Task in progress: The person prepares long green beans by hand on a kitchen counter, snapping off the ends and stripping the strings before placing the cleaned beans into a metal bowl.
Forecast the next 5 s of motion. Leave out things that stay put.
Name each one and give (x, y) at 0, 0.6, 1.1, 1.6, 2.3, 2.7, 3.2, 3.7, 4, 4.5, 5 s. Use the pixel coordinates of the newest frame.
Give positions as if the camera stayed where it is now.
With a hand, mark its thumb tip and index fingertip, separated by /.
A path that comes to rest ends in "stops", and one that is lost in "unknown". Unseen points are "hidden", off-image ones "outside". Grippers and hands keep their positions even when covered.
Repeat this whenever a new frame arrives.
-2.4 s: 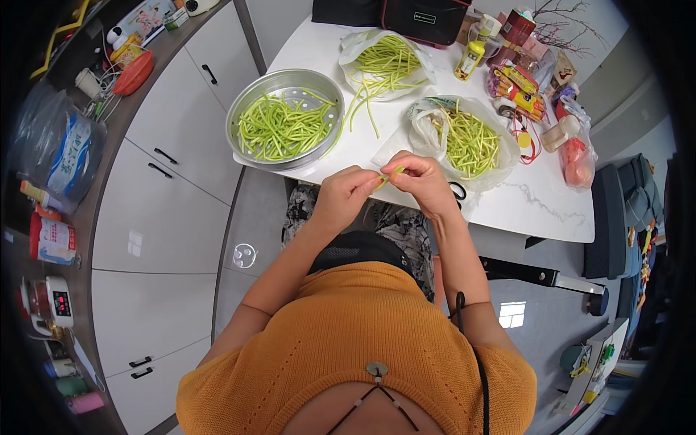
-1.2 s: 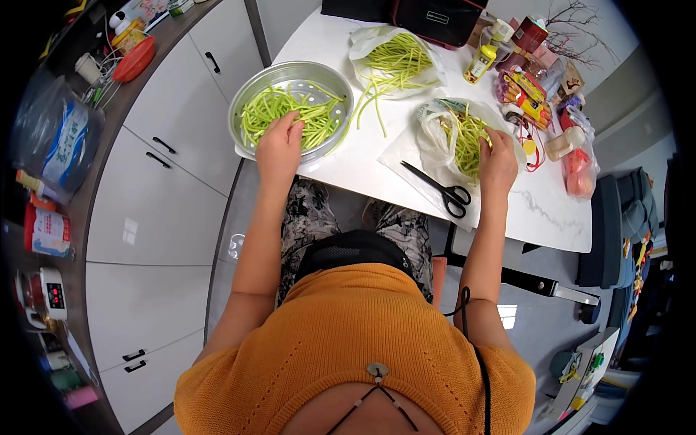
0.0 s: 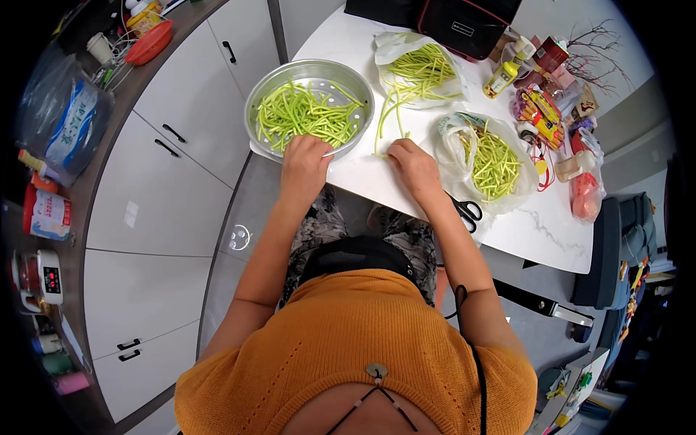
long green bean: (382, 156) (412, 171) (417, 177) (417, 188) (422, 198) (429, 182) (420, 188) (419, 181) (404, 179) (360, 162) hidden
left hand: (329, 157)/(328, 148) (390, 186)/(395, 171) (384, 186)/(387, 178) (384, 180)/(390, 177) (397, 197)/(403, 195) (389, 180)/(396, 175) (396, 186)/(400, 184) (397, 185)/(400, 183) (391, 182)/(395, 180) (350, 146)/(358, 145) (320, 119)/(321, 113)
right hand: (393, 158)/(392, 154) (405, 178)/(417, 151) (431, 174)/(435, 155) (421, 209)/(414, 190) (427, 198)/(421, 185) (445, 181)/(420, 168) (420, 197)/(411, 176) (424, 181)/(421, 171) (419, 182)/(420, 176) (472, 173)/(473, 166) (465, 163)/(464, 155)

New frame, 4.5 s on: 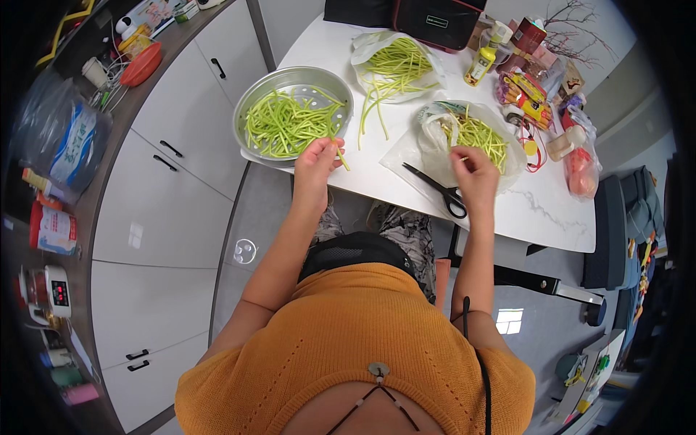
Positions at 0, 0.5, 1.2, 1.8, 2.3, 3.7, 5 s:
long green bean: (381, 115) (381, 115) (378, 110) (379, 161) (395, 163) (394, 162) (362, 154)
left hand: (332, 143)/(340, 142) (303, 121)/(303, 115) (335, 151)/(339, 145) (380, 174)/(385, 175) (378, 183)/(378, 186) (381, 183)/(388, 185) (358, 152)/(362, 151)
right hand: (455, 158)/(455, 150) (448, 149)/(446, 141) (392, 137)/(397, 135) (400, 194)/(404, 196) (418, 169)/(410, 155) (411, 160)/(409, 160) (425, 160)/(423, 152)

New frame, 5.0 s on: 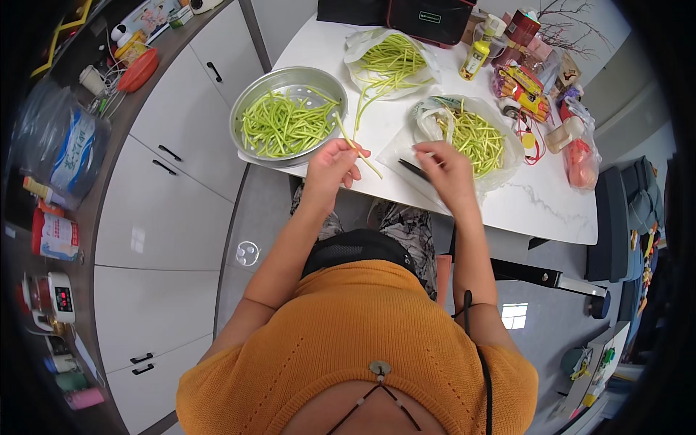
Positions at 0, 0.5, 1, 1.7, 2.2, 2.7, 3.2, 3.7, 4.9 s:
long green bean: (358, 151) (364, 161) (374, 160) (396, 160) (408, 159) (397, 169) (391, 172) hidden hidden
long green bean: (357, 121) (357, 121) (357, 121) (357, 121) (357, 121) (357, 121) (357, 121) (357, 121) (381, 173)
left hand: (354, 149)/(358, 148) (352, 150)/(354, 143) (358, 159)/(358, 155) (382, 179)/(381, 178) (379, 176)/(377, 173) (377, 174)/(376, 171) (383, 179)/(383, 176) (357, 164)/(363, 163) (360, 171)/(360, 144)
right hand: (421, 156)/(420, 148) (389, 178)/(389, 172) (396, 166)/(395, 166) (408, 153)/(399, 153) (415, 156)/(394, 157) (402, 169)/(389, 160) (401, 163)/(395, 158) (479, 130)/(486, 117) (414, 187)/(412, 191)

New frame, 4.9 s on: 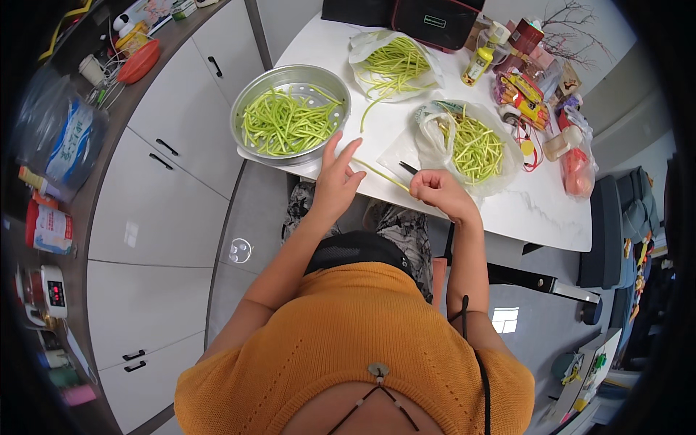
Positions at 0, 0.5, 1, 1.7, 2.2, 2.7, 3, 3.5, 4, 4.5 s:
long green bean: (383, 175) (403, 176) (402, 192) (396, 174) (390, 161) (381, 161) (336, 156) (326, 149) hidden hidden
left hand: (360, 172)/(361, 145) (365, 168)/(368, 164) (367, 170)/(372, 164) (378, 179)/(381, 175) (377, 175)/(380, 174) (371, 171)/(375, 170) (330, 143)/(337, 142) (316, 135)/(322, 133) (281, 125)/(279, 115) (324, 150)/(330, 145)
right hand: (414, 190)/(412, 194) (421, 195)/(414, 191) (404, 196)/(395, 195) (396, 178)/(391, 166) (399, 168)/(399, 160) (392, 173)/(394, 170) (412, 172)/(413, 169) (470, 148)/(473, 143) (384, 150)/(385, 146) (365, 133)/(375, 130)

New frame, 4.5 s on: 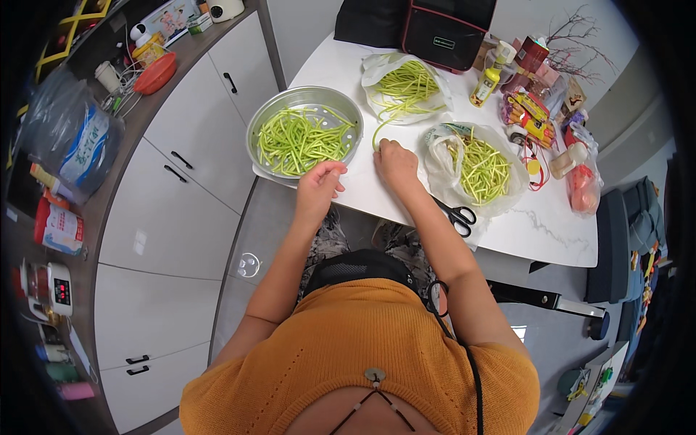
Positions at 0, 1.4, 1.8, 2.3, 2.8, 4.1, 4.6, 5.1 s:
long green bean: (385, 122) (430, 205) (425, 204) (417, 200) (423, 200) (393, 191) (357, 182) (369, 187)
left hand: (337, 171)/(344, 167) (390, 193)/(393, 188) (389, 194)/(391, 188) (394, 203)/(398, 197) (393, 200)/(397, 196) (387, 186)/(390, 187) (323, 149)/(333, 148) (341, 154)/(350, 153)
right hand: (377, 155)/(386, 152) (456, 212)/(424, 192) (433, 208)/(417, 190) (420, 202)/(412, 190) (427, 198)/(411, 188) (408, 202)/(408, 195) (475, 171)/(477, 161) (390, 214)/(393, 208)

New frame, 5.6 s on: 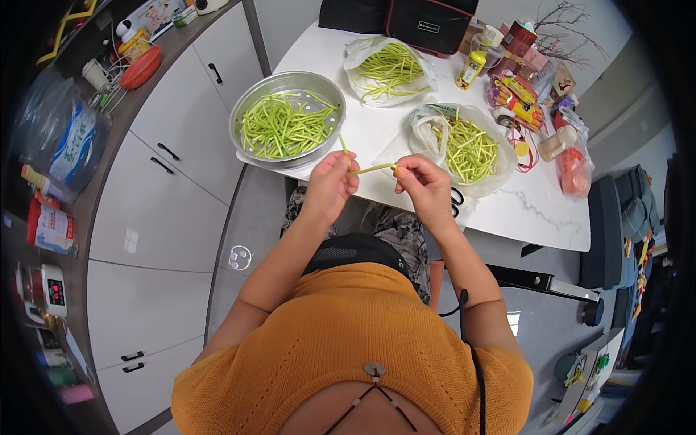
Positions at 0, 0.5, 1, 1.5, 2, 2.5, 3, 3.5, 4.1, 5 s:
long green bean: (373, 169) (387, 162) (428, 115) (396, 136) (377, 165) (388, 167) (379, 176) (340, 151) (349, 153) (394, 161)
left hand: (345, 155)/(351, 157) (363, 162)/(368, 164) (344, 157)/(351, 155) (342, 135)/(342, 123) (372, 156)/(374, 155) (383, 176)/(383, 175) (374, 168)/(379, 167) (314, 131)/(321, 132) (325, 135)/(327, 123) (384, 178)/(382, 176)
right hand: (396, 171)/(394, 168) (410, 160)/(404, 157) (444, 143)/(437, 144) (414, 166)/(411, 165) (388, 190)/(389, 184) (401, 170)/(400, 148) (394, 179)/(395, 176) (454, 161)/(454, 158) (470, 149)/(473, 137) (403, 163)/(402, 161)

